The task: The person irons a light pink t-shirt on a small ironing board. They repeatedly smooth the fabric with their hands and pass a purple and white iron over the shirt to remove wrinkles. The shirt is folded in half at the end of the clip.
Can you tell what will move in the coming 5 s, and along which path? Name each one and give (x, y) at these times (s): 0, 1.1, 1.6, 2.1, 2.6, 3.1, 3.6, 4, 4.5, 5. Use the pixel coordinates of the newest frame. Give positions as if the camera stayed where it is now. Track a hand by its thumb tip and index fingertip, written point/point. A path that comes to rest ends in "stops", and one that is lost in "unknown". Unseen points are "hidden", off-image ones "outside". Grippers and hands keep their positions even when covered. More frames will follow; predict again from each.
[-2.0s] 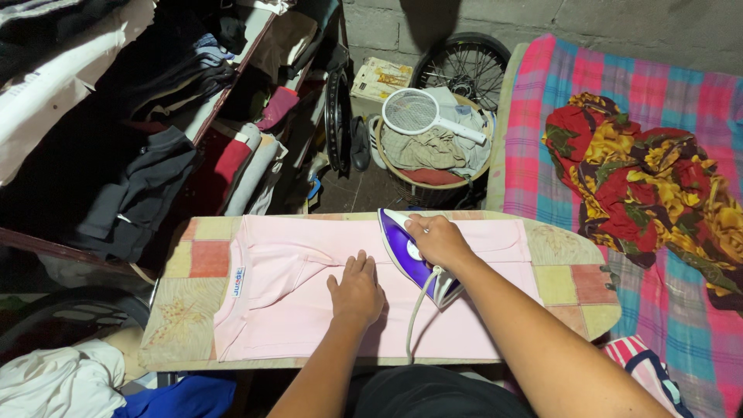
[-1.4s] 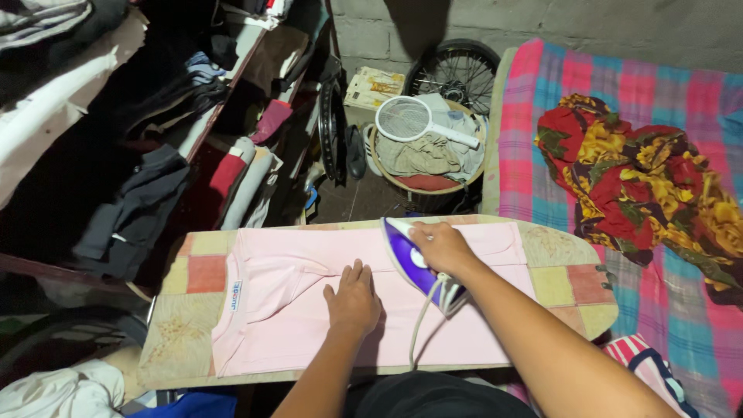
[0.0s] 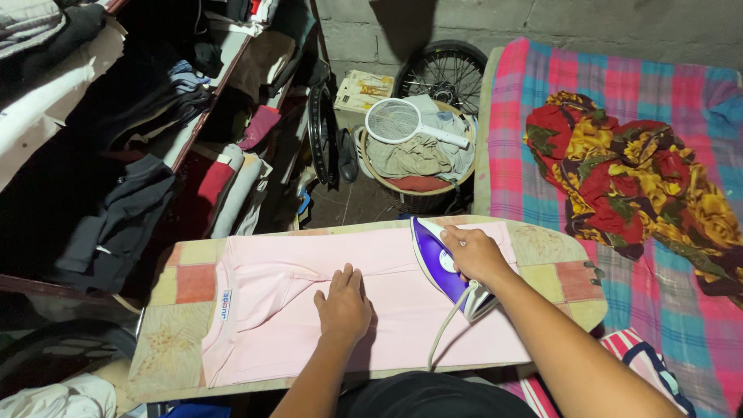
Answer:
purple and white iron: (448, 262) (506, 262) (438, 256) (308, 302) (190, 318) (187, 292) (178, 257) (180, 261) (175, 265) (162, 271)
left hand: (363, 300)/(356, 272) (364, 286)/(356, 267) (360, 312)/(349, 289) (301, 295)/(321, 307) (229, 292)/(244, 311) (225, 285)/(229, 276) (215, 280)/(207, 264) (217, 284)/(205, 270) (211, 288)/(200, 275) (212, 331)/(192, 314)
right hand: (443, 235)/(445, 230) (492, 234)/(491, 229) (417, 239)/(414, 229) (311, 292)/(310, 271) (220, 312)/(228, 287) (273, 302)/(285, 271) (351, 302)/(363, 279) (359, 306)/(372, 284) (353, 309)/(361, 290) (323, 273)/(318, 257)

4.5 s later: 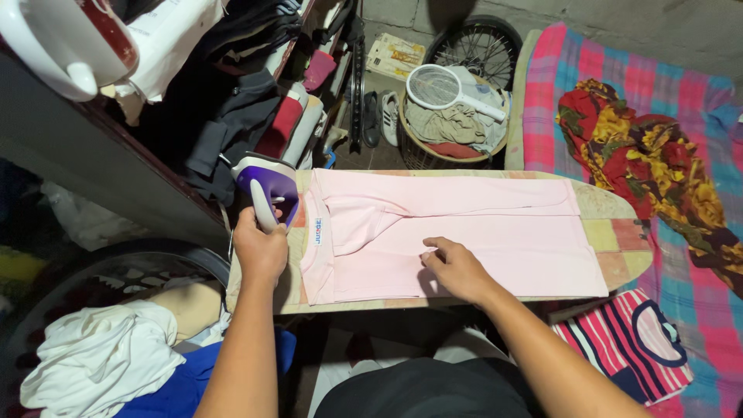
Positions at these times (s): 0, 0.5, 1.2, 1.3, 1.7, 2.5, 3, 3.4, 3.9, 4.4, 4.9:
light pink t-shirt: (453, 237) (453, 237) (461, 242) (461, 243) (455, 243) (450, 237) (450, 221) (442, 213) (456, 209) (452, 231) (452, 231)
left hand: (282, 226)/(272, 212) (276, 271)/(258, 252) (359, 254)/(351, 233) (365, 257)/(352, 233) (359, 256)/(355, 240) (335, 268)/(338, 256) (322, 196)/(320, 185) (324, 179)/(318, 175) (329, 168)/(321, 162) unknown
right hand: (424, 257)/(425, 243) (391, 222)/(383, 209) (375, 229)/(359, 218) (372, 234)/(358, 218) (386, 234)/(381, 232) (394, 247)/(392, 245) (387, 199)/(388, 196) (387, 190)/(389, 184) (382, 203)/(381, 190) (378, 241)/(377, 213) (384, 242)/(380, 216)

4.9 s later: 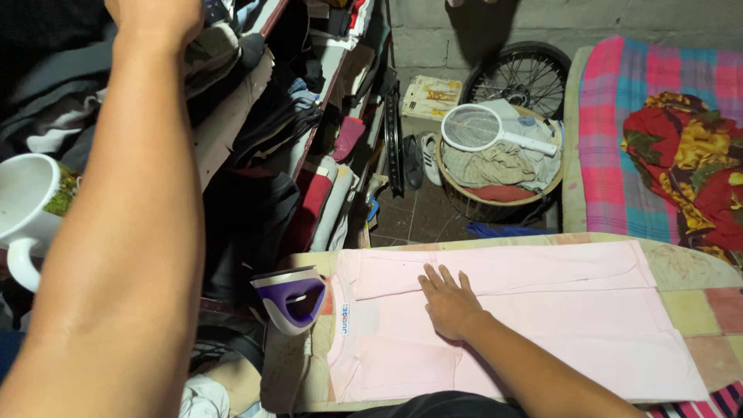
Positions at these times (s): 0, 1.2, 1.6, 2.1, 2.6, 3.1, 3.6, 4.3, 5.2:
light pink t-shirt: (505, 322) (505, 322) (505, 322) (505, 322) (505, 322) (495, 302) (498, 301) (502, 315) (502, 315)
left hand: (249, 47)/(247, 42) (414, 307)/(413, 276) (409, 306)/(411, 277) (406, 298)/(410, 278) (381, 288)/(382, 267) (360, 284)/(353, 276) (363, 284)/(356, 274) (374, 276)/(380, 251) (379, 320)/(374, 288)
right hand: (429, 308)/(423, 277) (636, 114)/(643, 99) unknown

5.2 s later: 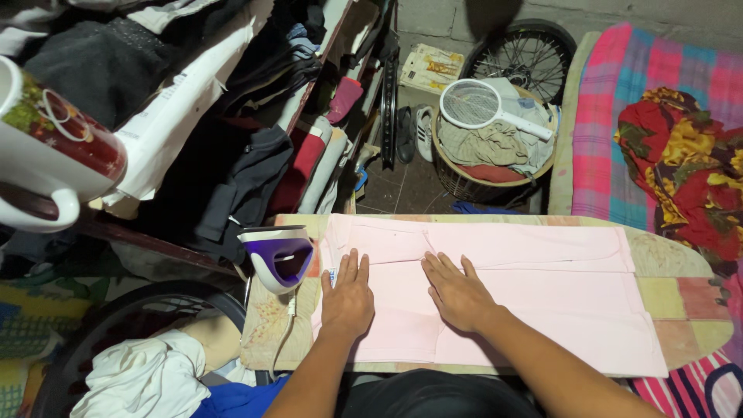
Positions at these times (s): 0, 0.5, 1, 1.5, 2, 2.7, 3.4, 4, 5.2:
purple and white iron: (279, 257) (279, 257) (279, 257) (279, 257) (279, 257) (279, 257) (271, 234) (343, 261) (390, 274)
left hand: (364, 289)/(363, 257) (370, 290)/(363, 257) (387, 294)/(384, 260) (378, 281)/(372, 255) (371, 284)/(360, 258) (323, 304)/(288, 292) (291, 261)/(280, 255) (346, 272)/(346, 280) (349, 253)/(348, 242)
right hand: (432, 290)/(426, 260) (435, 285)/(427, 257) (432, 289)/(425, 259) (421, 278)/(412, 250) (433, 274)/(428, 243) (423, 294)/(429, 257) (464, 317)/(482, 287) (371, 332)/(368, 293) (390, 283)/(385, 268)

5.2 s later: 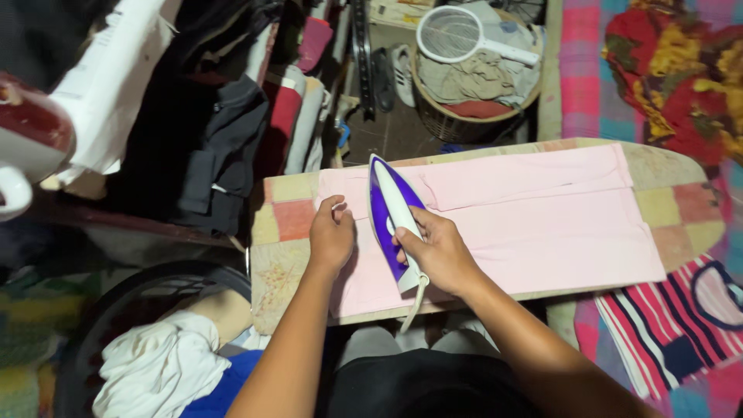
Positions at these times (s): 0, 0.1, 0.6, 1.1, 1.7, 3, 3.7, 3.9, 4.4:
purple and white iron: (396, 223) (391, 220) (378, 214) (378, 215) (372, 202) (375, 197) (387, 233) (391, 237) (392, 237)
right hand: (396, 233)/(388, 219) (392, 225)/(388, 211) (382, 208)/(386, 190) (378, 202)/(382, 186) (373, 180)/(372, 171) (379, 177)/(379, 169) (393, 218)/(392, 212) (397, 223)/(391, 217) (396, 220)/(392, 221)

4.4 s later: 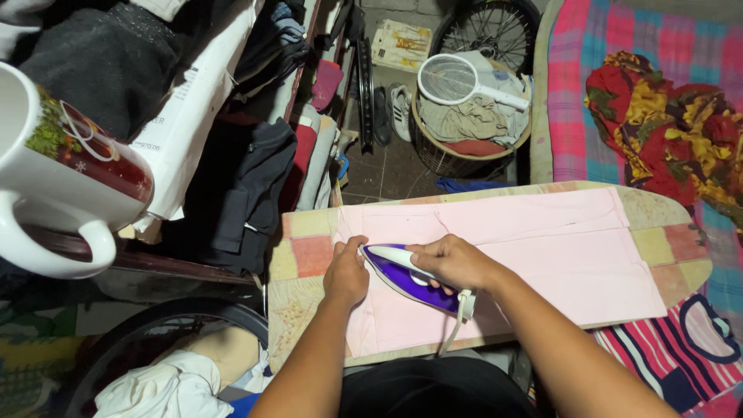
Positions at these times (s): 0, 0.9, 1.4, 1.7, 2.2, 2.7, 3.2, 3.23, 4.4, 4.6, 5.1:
purple and white iron: (412, 276) (427, 286) (443, 280) (452, 283) (438, 278) (424, 257) (417, 254) stops
right hand: (414, 258)/(406, 258) (421, 272)/(410, 266) (445, 257)/(438, 249) (455, 256)/(449, 251) (445, 254)/(437, 244) (431, 236)/(425, 227) (418, 226)/(416, 234) stops

